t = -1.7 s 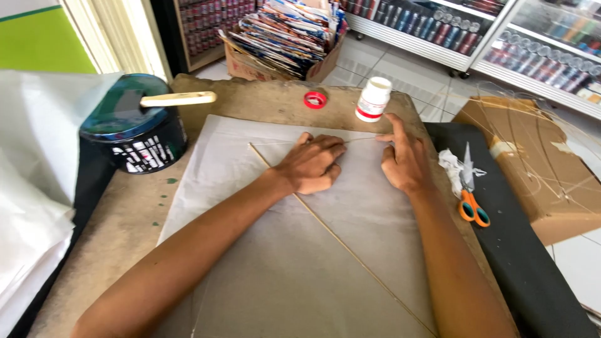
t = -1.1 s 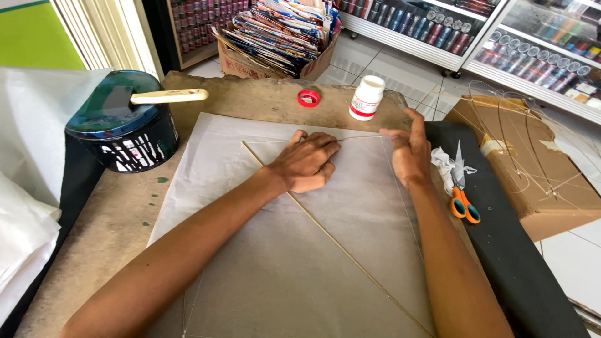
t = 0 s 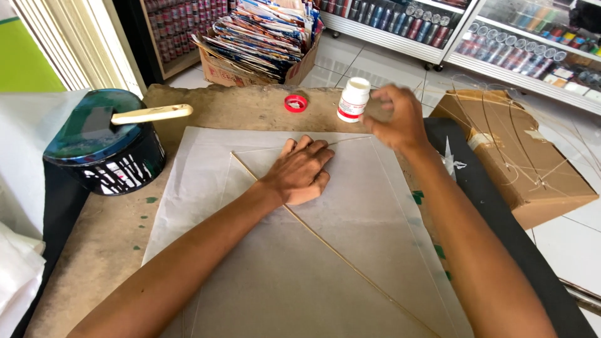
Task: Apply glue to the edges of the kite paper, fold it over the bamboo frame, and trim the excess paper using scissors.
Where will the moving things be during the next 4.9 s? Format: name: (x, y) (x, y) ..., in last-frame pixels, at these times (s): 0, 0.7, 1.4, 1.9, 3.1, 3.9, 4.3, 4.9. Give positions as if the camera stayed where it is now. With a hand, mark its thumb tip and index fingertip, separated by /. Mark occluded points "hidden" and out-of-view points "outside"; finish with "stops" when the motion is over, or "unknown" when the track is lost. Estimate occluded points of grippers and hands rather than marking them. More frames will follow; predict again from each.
bamboo kite frame with string: (311, 230) (297, 233) stops
left hand: (322, 174)/(327, 166) (328, 175)/(335, 154) (326, 169)/(333, 156) (326, 165)/(331, 153) (325, 164)/(324, 158) (326, 165)/(322, 161) (325, 164)/(324, 155) (325, 165)/(321, 161)
right hand: (366, 122)/(374, 96) (347, 109)/(354, 89) (348, 112)/(354, 88) (356, 113)/(359, 82) (369, 146)/(355, 133) (370, 143)/(354, 137) stops

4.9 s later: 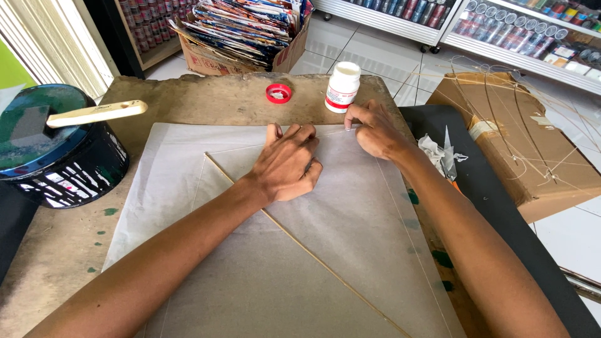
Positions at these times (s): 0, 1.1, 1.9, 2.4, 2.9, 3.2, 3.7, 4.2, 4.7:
right hand: (364, 135)/(350, 132) (366, 143)/(346, 117) (369, 145)/(347, 115) (366, 148)/(343, 119) (359, 150)/(333, 120) (365, 145)/(344, 116) (370, 144)/(346, 115) stops

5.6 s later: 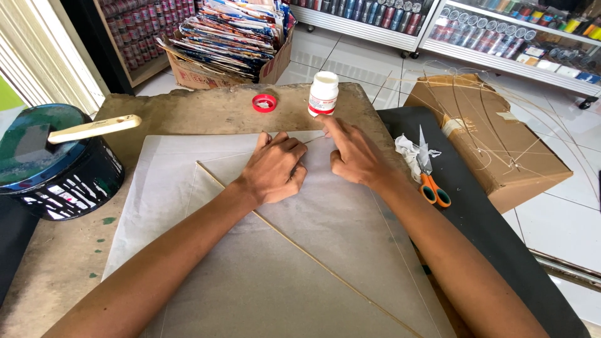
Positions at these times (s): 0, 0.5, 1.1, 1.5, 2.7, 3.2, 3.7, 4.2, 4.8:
left hand: (298, 166)/(301, 161) (299, 167)/(300, 162) (292, 155)/(298, 152) (282, 145)/(302, 134) (248, 176)/(271, 161) (249, 178)/(271, 163) (260, 187)/(271, 171) (284, 155)/(283, 149) (280, 158)/(305, 142)
right hand: (339, 153)/(315, 120) (342, 154)/(323, 121) (338, 158)/(324, 124) (337, 158)/(324, 123) (336, 156)/(324, 122) (335, 155)/(324, 121) (334, 157)/(321, 121) (323, 157)/(321, 122) (318, 164)/(322, 118)

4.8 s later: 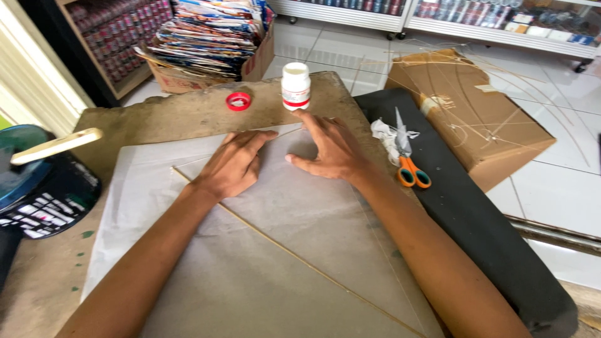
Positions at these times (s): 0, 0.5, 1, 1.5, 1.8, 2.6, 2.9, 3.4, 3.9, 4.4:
right hand: (292, 159)/(291, 112) (291, 160)/(291, 114) (293, 158)/(293, 111) (289, 159)/(291, 111) (292, 160)/(293, 110) (297, 155)/(299, 104) (297, 154)/(299, 106) (300, 150)/(301, 105) (303, 141)/(304, 103) (320, 118)/(317, 95)

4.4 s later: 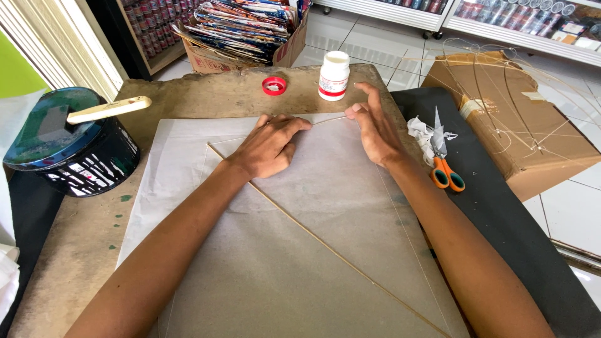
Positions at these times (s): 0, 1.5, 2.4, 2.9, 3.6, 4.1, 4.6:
left hand: (287, 146)/(308, 132) (280, 137)/(301, 112) (279, 137)/(288, 132) (282, 139)/(286, 139) (286, 145)/(284, 146) (286, 146)/(279, 149) (288, 146)/(279, 151)
right hand: (357, 109)/(356, 85) (357, 107)/(356, 85) (357, 108)/(356, 84) (356, 107)/(353, 84) (350, 115)/(345, 90) (342, 116)/(338, 91) (337, 113)/(331, 93)

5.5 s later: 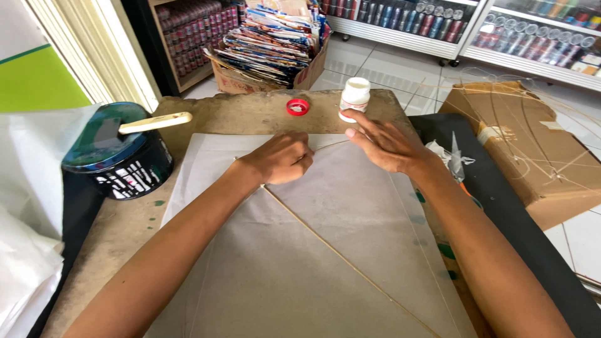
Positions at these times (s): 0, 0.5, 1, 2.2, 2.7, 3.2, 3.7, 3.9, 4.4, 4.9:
left hand: (309, 158)/(296, 170) (288, 163)/(300, 155) (270, 185)/(279, 175) (269, 183)/(278, 174) (270, 184)/(278, 174) stops
right hand: (351, 134)/(342, 117) (350, 137)/(342, 118) (351, 135)/(344, 122) (355, 136)/(348, 119) (355, 138)/(349, 120) (363, 130)/(352, 115) stops

